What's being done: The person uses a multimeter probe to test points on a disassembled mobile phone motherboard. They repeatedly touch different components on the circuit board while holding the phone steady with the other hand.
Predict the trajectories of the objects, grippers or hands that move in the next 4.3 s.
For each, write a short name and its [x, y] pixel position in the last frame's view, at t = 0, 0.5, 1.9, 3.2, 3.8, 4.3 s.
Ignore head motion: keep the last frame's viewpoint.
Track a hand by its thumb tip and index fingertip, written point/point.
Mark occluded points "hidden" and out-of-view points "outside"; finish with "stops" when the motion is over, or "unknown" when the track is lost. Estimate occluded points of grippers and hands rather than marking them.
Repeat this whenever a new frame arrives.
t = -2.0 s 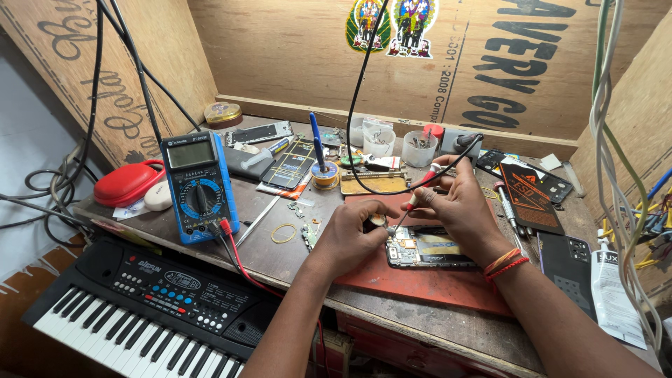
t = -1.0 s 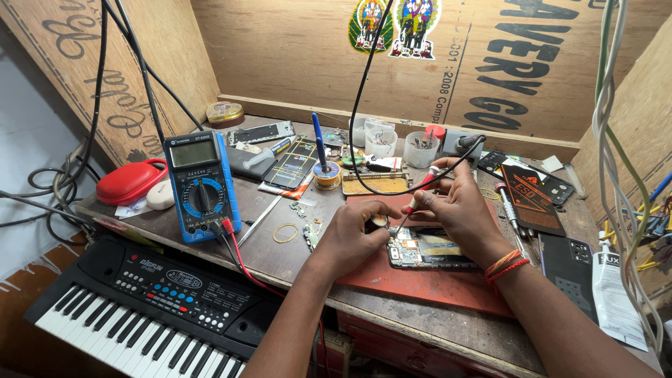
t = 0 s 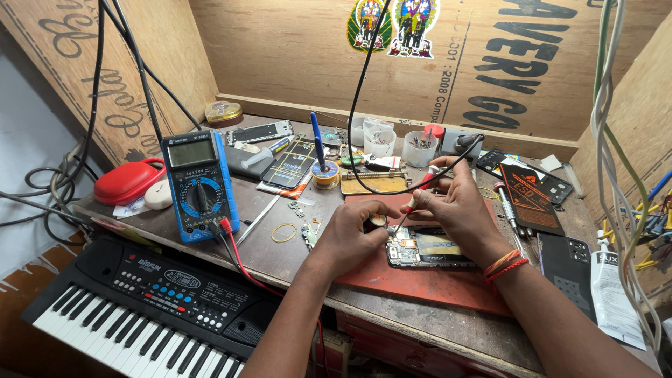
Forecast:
red-handled probe with metal tip: [418, 193] [418, 193] [420, 195] [462, 180] [415, 188] [399, 191]
small round wire spool: [376, 222] [376, 221] [378, 222] [393, 221] [368, 219] [357, 220]
left hand: [384, 231]/[397, 217] [382, 231]/[395, 217] [384, 232]/[399, 218] [405, 228]/[412, 215] [375, 228]/[383, 212] [363, 226]/[372, 212]
right hand: [417, 191]/[430, 167] [417, 191]/[430, 167] [418, 192]/[432, 165] [464, 174]/[479, 155] [416, 183]/[429, 163] [399, 188]/[412, 166]

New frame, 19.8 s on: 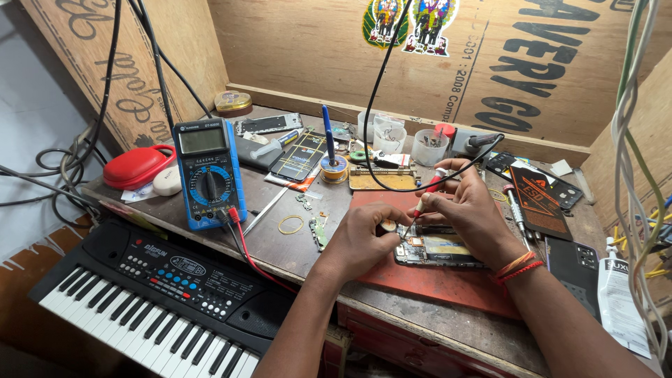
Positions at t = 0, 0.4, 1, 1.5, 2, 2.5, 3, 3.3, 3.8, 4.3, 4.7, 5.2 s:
red-handled probe with metal tip: [426, 195] [427, 195] [427, 197] [428, 195] [428, 194] [448, 182] [454, 183] [454, 182] [447, 188] stops
small round wire spool: [386, 227] [388, 226] [388, 227] [388, 226] [389, 224] [390, 221] [386, 212] [401, 212] stops
left hand: [393, 235]/[407, 224] [394, 235]/[407, 222] [393, 236]/[406, 225] [394, 234]/[406, 222] [395, 232]/[408, 221] [399, 227]/[410, 215] [397, 218]/[404, 206] [406, 219]/[416, 205] [403, 220]/[414, 207] stops
right hand: [426, 194]/[436, 167] [427, 193]/[437, 166] [426, 194]/[437, 167] [428, 192]/[439, 166] [428, 191]/[439, 165] [447, 180]/[464, 156] [454, 180]/[472, 158] [452, 181]/[471, 159] [444, 187]/[462, 161] stops

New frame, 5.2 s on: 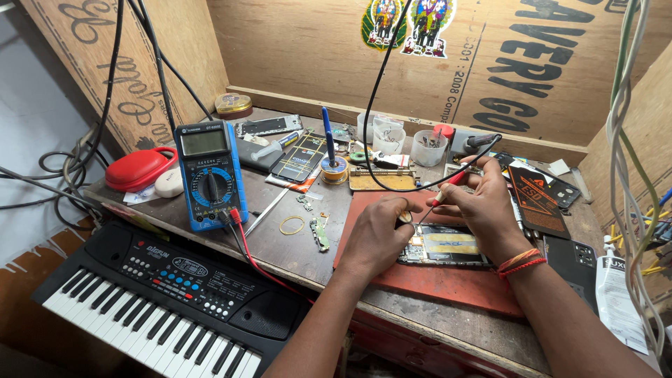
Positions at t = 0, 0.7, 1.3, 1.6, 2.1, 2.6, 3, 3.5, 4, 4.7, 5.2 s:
small round wire spool: [404, 217] [404, 217] [404, 218] [404, 218] [403, 216] [400, 217] [401, 217] [401, 217] [400, 219] [404, 230] [406, 231]
left hand: [406, 223]/[415, 210] [406, 223]/[414, 210] [406, 224]/[414, 212] [406, 224]/[415, 211] [404, 223]/[414, 208] [398, 223]/[410, 209] [403, 222]/[413, 210] [402, 222]/[413, 209] [401, 224]/[412, 211] [411, 243]/[423, 227] [414, 246]/[422, 233]

